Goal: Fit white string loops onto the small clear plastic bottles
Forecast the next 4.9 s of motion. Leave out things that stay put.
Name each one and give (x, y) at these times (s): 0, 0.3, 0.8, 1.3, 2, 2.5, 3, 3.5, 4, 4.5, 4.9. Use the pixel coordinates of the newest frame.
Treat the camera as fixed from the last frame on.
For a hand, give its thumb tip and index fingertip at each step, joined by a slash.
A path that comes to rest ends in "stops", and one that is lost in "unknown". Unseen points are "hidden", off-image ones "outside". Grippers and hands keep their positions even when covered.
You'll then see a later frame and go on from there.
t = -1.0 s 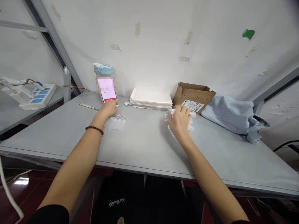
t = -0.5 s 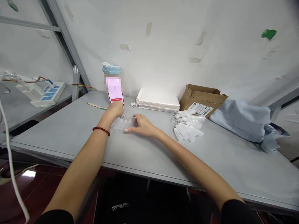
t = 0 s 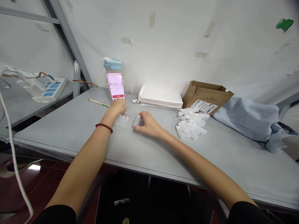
small clear plastic bottle: (137, 121) (167, 120) (165, 118) (168, 117) (166, 117) (166, 118) (166, 122) (167, 118) (161, 117) (166, 119) (164, 120)
small white cap: hidden (137, 103) (164, 110) (166, 114) (167, 113) (165, 115) (164, 120) (165, 118) (159, 116) (163, 118) (161, 119)
left hand: (124, 109)/(124, 106) (138, 104)/(137, 105) (166, 110)/(164, 113) (167, 113)/(165, 115) (166, 117)/(166, 117) (166, 117)/(164, 118) (166, 120)/(162, 124) (167, 119)/(162, 125) (161, 113)/(156, 118) (165, 117)/(160, 123) (165, 116)/(157, 121)
right hand: (135, 128)/(138, 117) (166, 128)/(166, 115) (164, 124)/(164, 114) (164, 122)/(166, 113) (166, 124)/(165, 112) (165, 124)/(166, 114) (165, 126)/(164, 115) (164, 124)/(164, 115) (162, 120)/(161, 114) (163, 119)/(165, 120) (161, 121)/(162, 119)

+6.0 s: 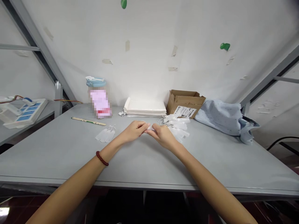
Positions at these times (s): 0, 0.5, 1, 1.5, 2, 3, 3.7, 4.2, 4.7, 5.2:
small clear plastic bottle: (151, 128) (152, 131) (180, 114) (178, 122) hidden hidden hidden hidden hidden hidden
small clear plastic bottle: (110, 136) (110, 136) (110, 136) (110, 136) (110, 136) (123, 134) (157, 124) (156, 124) (151, 124) (149, 127)
small white cap: (149, 128) (149, 130) (176, 114) hidden hidden hidden hidden hidden hidden hidden
small white cap: hidden hidden hidden hidden hidden (121, 117) (137, 118) (138, 119) (145, 119) (146, 125)
left hand: (150, 124)/(142, 133) (151, 129)/(147, 135) (127, 115)/(127, 118) (116, 118)/(124, 114) (117, 118)/(125, 114) (118, 120)/(123, 118) (141, 121)/(136, 121) (143, 121)/(138, 120) (148, 121)/(145, 122) (148, 126)/(148, 125)
right hand: (144, 130)/(156, 133) (148, 130)/(158, 137) (177, 115)/(180, 119) (174, 122)/(176, 121) (128, 135)/(131, 131) (122, 141)/(122, 128) (155, 130)/(158, 121) (153, 129)/(149, 120) (151, 131)/(148, 120) (148, 132)/(147, 122)

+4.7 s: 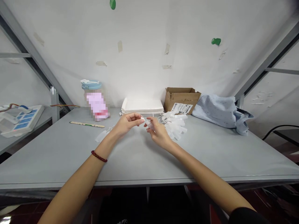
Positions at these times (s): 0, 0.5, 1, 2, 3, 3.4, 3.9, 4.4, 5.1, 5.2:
small clear plastic bottle: (149, 123) (147, 126) (147, 127) (147, 126) (149, 127) (147, 125) (147, 129) (153, 128) (151, 135) (150, 136)
small white cap: (143, 119) (144, 124) (144, 126) (144, 126) (145, 126) (144, 125) (145, 129) (151, 128) (149, 136) (148, 136)
left hand: (145, 120)/(143, 121) (145, 125)/(146, 124) (145, 124)/(143, 129) (147, 127)/(147, 128) (148, 127)/(147, 128) (146, 126)/(144, 132) (148, 128)/(143, 137) (154, 131)/(148, 136) (153, 139)/(142, 140) (153, 139)/(142, 142)
right hand: (149, 130)/(146, 119) (147, 131)/(145, 121) (148, 132)/(145, 122) (147, 131)/(145, 122) (147, 129)/(147, 122) (149, 130)/(144, 123) (144, 130)/(146, 128) (153, 120)/(155, 128) (148, 127)/(151, 132) (148, 128)/(151, 133)

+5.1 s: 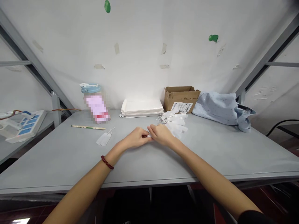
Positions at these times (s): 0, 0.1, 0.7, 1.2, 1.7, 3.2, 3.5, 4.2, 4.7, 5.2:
small clear plastic bottle: (151, 136) (150, 136) (162, 113) (170, 114) (173, 118) hidden hidden hidden hidden hidden
small clear plastic bottle: (106, 139) (106, 139) (106, 139) (106, 139) (106, 139) (103, 141) (121, 133) (147, 126) stops
small white cap: (149, 136) (149, 136) (160, 113) (168, 113) hidden hidden hidden hidden hidden hidden
small white cap: hidden hidden hidden hidden (122, 118) (116, 107) (118, 111) (143, 124) (146, 125) (144, 127)
left hand: (153, 139)/(143, 141) (153, 139)/(143, 142) (121, 112)/(123, 114) (119, 122)/(125, 116) (120, 123)/(125, 119) (116, 108)/(115, 111) (120, 108)/(119, 111) (146, 123)/(141, 128) (149, 127)/(142, 132) (148, 129)/(146, 128)
right hand: (148, 127)/(151, 132) (148, 128)/(151, 134) (164, 111)/(163, 113) (172, 114)/(171, 113) (174, 118)/(173, 118) (100, 146)/(111, 135) (126, 138)/(126, 124) (154, 132)/(146, 123) (151, 131)/(147, 130) (149, 132)/(147, 131)

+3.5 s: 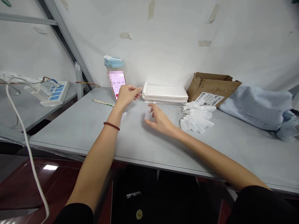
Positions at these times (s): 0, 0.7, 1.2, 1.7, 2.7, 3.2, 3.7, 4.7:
small clear plastic bottle: (148, 114) (174, 112) (175, 113) (172, 114) (172, 115) (173, 114) (174, 116) (180, 115)
small white cap: (141, 91) (169, 109) (171, 112) (167, 113) (166, 114) (166, 113) (167, 115) (170, 115)
left hand: (143, 89)/(140, 93) (172, 108)/(164, 114) (175, 114)/(165, 117) (172, 116)/(169, 115) (170, 113)/(165, 117) (170, 112)/(163, 119) (169, 115)/(167, 115) (172, 114)/(170, 115)
right hand: (146, 121)/(147, 107) (175, 120)/(168, 109) (173, 119)/(167, 117) (170, 120)/(168, 118) (167, 120)/(167, 114) (167, 120)/(167, 107) (166, 120)/(167, 113) (170, 114)/(173, 117)

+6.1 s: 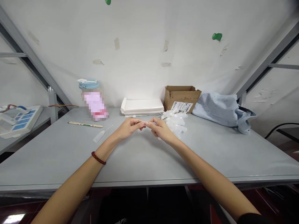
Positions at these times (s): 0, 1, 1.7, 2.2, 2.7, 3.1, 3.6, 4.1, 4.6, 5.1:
small clear plastic bottle: (148, 124) (173, 115) hidden hidden hidden hidden hidden hidden hidden hidden
small clear plastic bottle: (99, 136) (99, 136) (99, 136) (119, 127) (141, 117) (158, 116) (151, 125) (152, 125) (152, 127) (151, 128)
small white cap: (135, 116) hidden (139, 125) (145, 125) (145, 122) (144, 120) (148, 120) (150, 122) (149, 125) (148, 126)
left hand: (146, 123)/(141, 131) (135, 121)/(137, 120) (139, 126)/(142, 126) (143, 127)/(147, 125) (139, 125)/(142, 123) (147, 122)/(146, 118) (149, 121)/(149, 119) (150, 123)/(150, 117) (150, 126)/(150, 124) (150, 129)/(149, 126)
right hand: (146, 122)/(151, 128) (172, 115)/(171, 114) (153, 120)/(153, 120) (98, 137)/(99, 142) (140, 120)/(143, 117) (157, 120)/(163, 117) (151, 129)/(154, 124) (151, 126)/(150, 126) (151, 126)/(150, 129) (150, 128)/(148, 130)

